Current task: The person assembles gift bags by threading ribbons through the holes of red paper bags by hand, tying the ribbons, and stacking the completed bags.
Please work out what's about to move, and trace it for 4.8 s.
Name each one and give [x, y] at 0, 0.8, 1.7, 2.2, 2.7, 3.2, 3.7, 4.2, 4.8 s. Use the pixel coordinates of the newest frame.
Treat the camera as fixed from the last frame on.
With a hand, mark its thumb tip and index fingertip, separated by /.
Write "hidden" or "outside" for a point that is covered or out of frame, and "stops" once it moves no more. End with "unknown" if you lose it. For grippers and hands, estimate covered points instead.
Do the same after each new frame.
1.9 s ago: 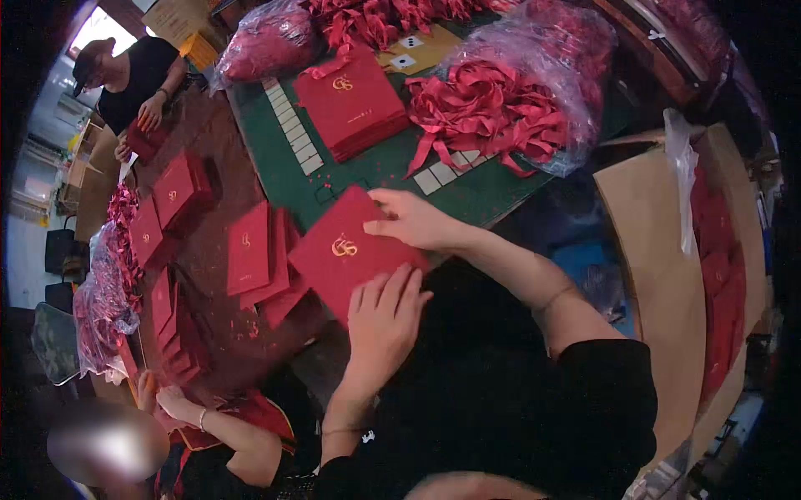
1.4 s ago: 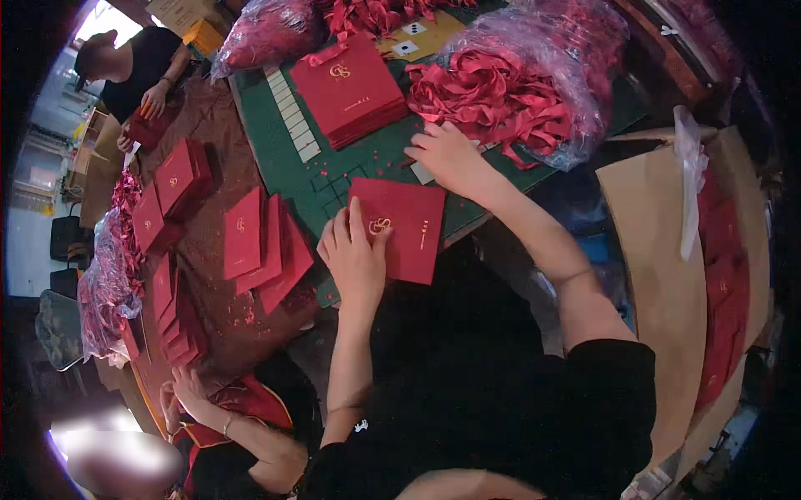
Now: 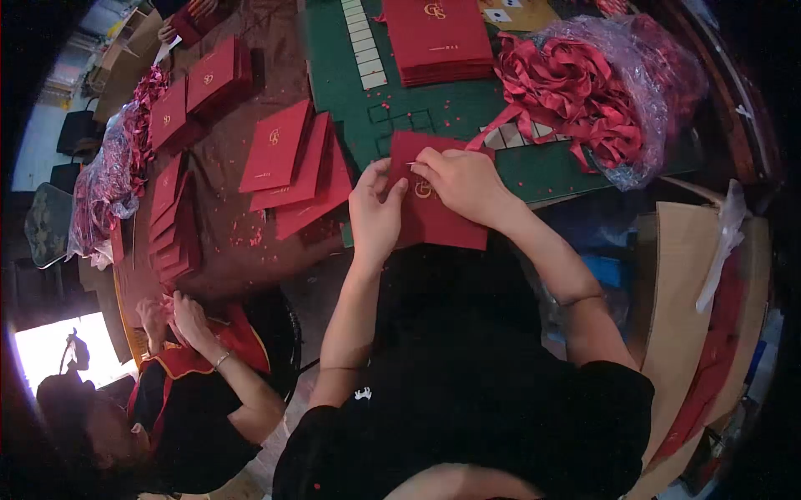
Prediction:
red paper gift bag with gold logo: [439, 191] [450, 190] [449, 195] [472, 197] [470, 206] [470, 203] [470, 177] stops
red satin ribbon: [483, 135] [500, 130] [504, 135] [510, 140] [512, 143] [511, 149] [478, 204] [462, 165] [464, 165]
left hand: [405, 180]/[400, 161] [413, 189]/[400, 159] [414, 191]/[404, 158] [423, 191]/[425, 163] [409, 193]/[413, 178] [401, 221]/[393, 190] [442, 203]/[422, 167] [425, 221]/[425, 204] [431, 223]/[430, 212]
right hand: [419, 170]/[427, 165] [415, 166]/[432, 169] [418, 173]/[433, 175] [450, 180]/[449, 175] [448, 192]/[458, 180] [440, 189]/[460, 182] [540, 273]/[539, 271] [458, 193]/[451, 194] [455, 208]/[456, 204]

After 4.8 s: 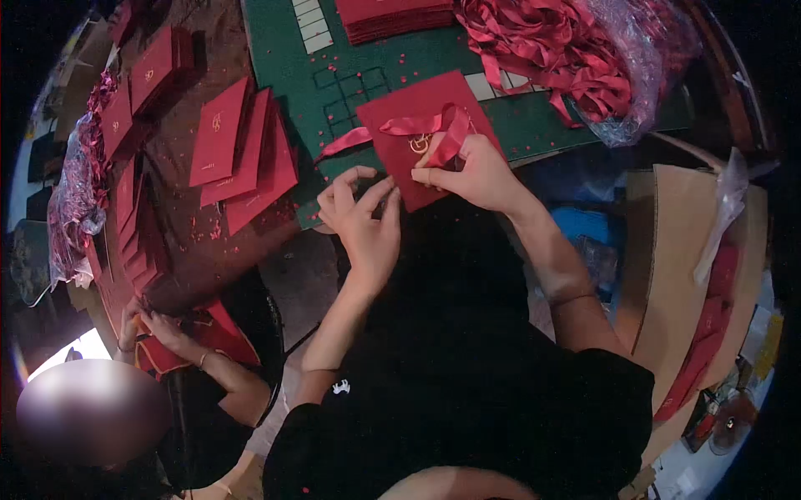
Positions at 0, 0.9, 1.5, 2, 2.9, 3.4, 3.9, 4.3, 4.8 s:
red paper gift bag with gold logo: [429, 140] [431, 137] [431, 140] [425, 146] [443, 163] [415, 142] stops
red satin ribbon: [425, 125] [417, 126] [416, 126] [392, 139] [350, 179] [277, 204] stops
left hand: [392, 194]/[390, 182] [398, 196]/[397, 183] [401, 206]/[407, 185] [347, 198]/[344, 191] [314, 221]/[310, 218] unknown
right hand: [417, 176]/[419, 171] [411, 180]/[417, 176] [415, 191]/[422, 171] [403, 133]/[420, 154] [433, 84]/[434, 64] unknown

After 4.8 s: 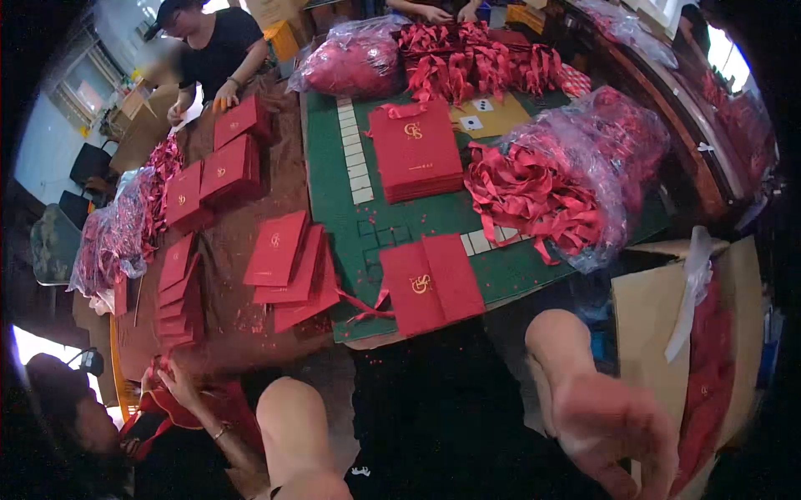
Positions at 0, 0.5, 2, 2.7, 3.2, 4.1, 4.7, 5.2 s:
red satin ribbon: hidden [502, 199] [436, 247] [440, 245] [434, 245] [430, 248] [427, 237] [435, 233]
left hand: [405, 498]/outside [380, 292]/[382, 271] [384, 287]/[383, 276] [384, 284]/[384, 271] [384, 282]/[384, 271] [391, 289]/[390, 285] [402, 290]/[403, 280] [343, 310]/[343, 301]
right hand: [636, 475]/[648, 465] [492, 196]/[505, 195] [409, 267]/[411, 268] [406, 261]/[413, 262] [398, 267]/[405, 270] [401, 276]/[412, 276] [410, 278]/[416, 274] [421, 235]/[416, 246]

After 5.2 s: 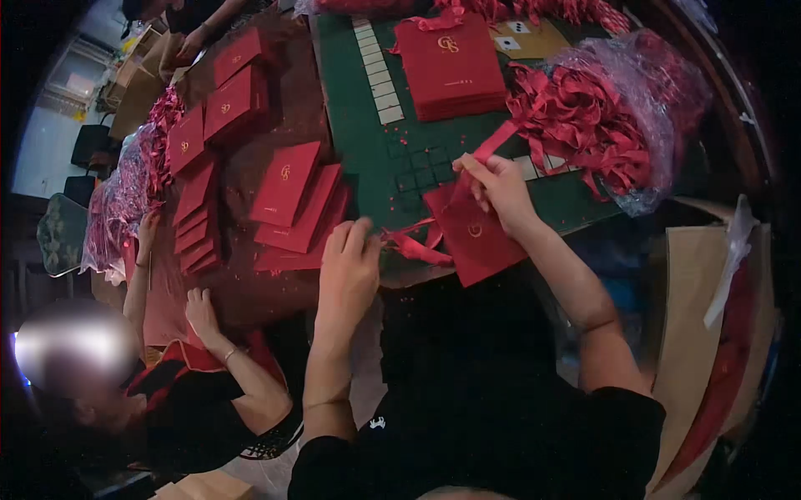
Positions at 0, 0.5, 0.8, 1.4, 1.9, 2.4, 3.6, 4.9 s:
red paper gift bag with gold logo: [479, 230] [484, 219] [481, 214] [479, 212] [480, 212] [481, 211] [454, 169] [452, 51]
red satin ribbon: [482, 155] [469, 189] [492, 203] [459, 202] [457, 203] [446, 210] [438, 155] [452, 13]
left hand: [375, 245]/[374, 235] [455, 256]/[441, 217] [452, 250]/[443, 209] [442, 255]/[439, 236] [443, 256]/[440, 238] [448, 266]/[449, 246] [392, 221]/[387, 214] [432, 67]/[397, 60]
right hand: [464, 158]/[457, 170] [533, 135]/[507, 138] [560, 182]/[541, 175] [477, 235]/[474, 229] [472, 251]/[476, 245] [466, 255]/[475, 250] [497, 161]/[481, 140] [474, 56]/[513, 27]

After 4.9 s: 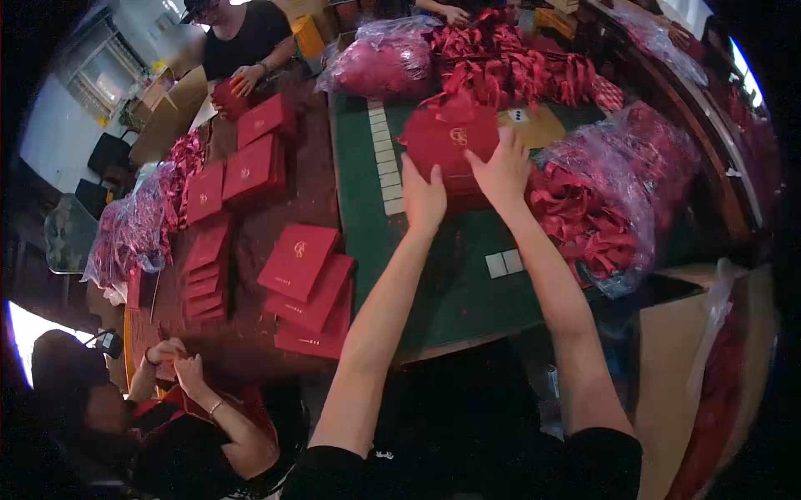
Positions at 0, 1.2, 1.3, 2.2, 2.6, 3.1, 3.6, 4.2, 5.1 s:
red paper gift bag with gold logo: [298, 260] [298, 260] [298, 260] [427, 295] [429, 311] [427, 322] [431, 322] [433, 318] [438, 320]
red satin ribbon: [457, 110] [447, 123] stops
red satin ribbon: hidden hidden hidden hidden [548, 212] [465, 276] [485, 254] [475, 284] [480, 288]
left hand: [436, 165]/[405, 154] [392, 306]/[363, 278] [357, 314]/[322, 296] [422, 298]/[415, 275] [421, 304]/[401, 275] [398, 317]/[390, 298] [395, 316]/[390, 301] [398, 312]/[394, 295] [398, 310]/[393, 293]
right hand: [473, 155]/[510, 125] [315, 133]/[321, 111] [289, 210]/[304, 177] [501, 237]/[493, 221] [552, 215]/[548, 206] [479, 275]/[483, 264] [444, 290]/[446, 281] [415, 309]/[421, 300] [408, 306]/[416, 302]

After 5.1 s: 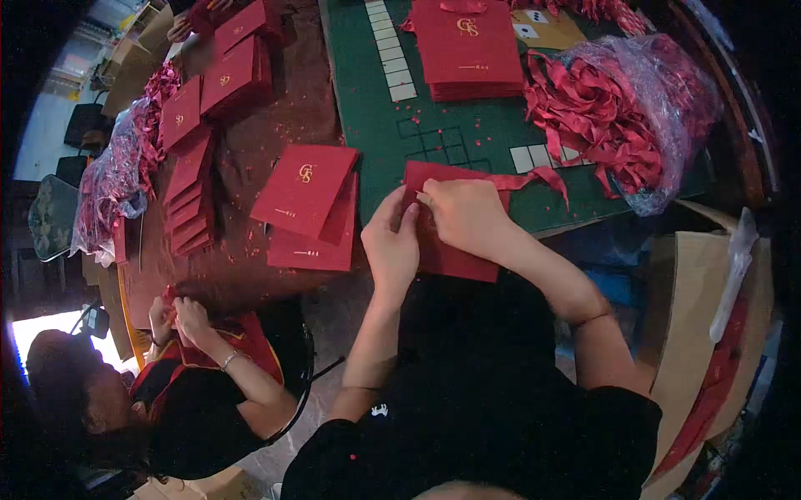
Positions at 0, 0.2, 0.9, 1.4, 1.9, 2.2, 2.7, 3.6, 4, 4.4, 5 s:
red paper gift bag with gold logo: [456, 221] [456, 221] [486, 222] [482, 220] [479, 217] [478, 212] [474, 203] [474, 203] [479, 202] [467, 200] [474, 180]
red satin ribbon: [511, 181] [513, 181] [537, 177] [453, 196] [500, 169] [469, 198] [478, 184] [467, 171] [469, 175] [455, 186] [453, 173]
left hand: [413, 206]/[406, 186] [413, 207]/[406, 183] [427, 203]/[435, 184] [371, 217]/[378, 202] [406, 227]/[397, 190] [459, 236]/[433, 194] [448, 229]/[423, 188] [427, 245]/[429, 230] [431, 249]/[436, 232] [448, 257]/[450, 248] [403, 272]/[400, 253]
right hand: [425, 201]/[434, 197] [425, 191]/[437, 198] [445, 193]/[450, 186] [452, 206]/[464, 197] [431, 197]/[459, 198] [507, 210]/[510, 192] [507, 217]/[487, 235] [452, 234]/[453, 227] [454, 244]/[460, 237] [463, 247]/[466, 242] [500, 199]/[494, 178]

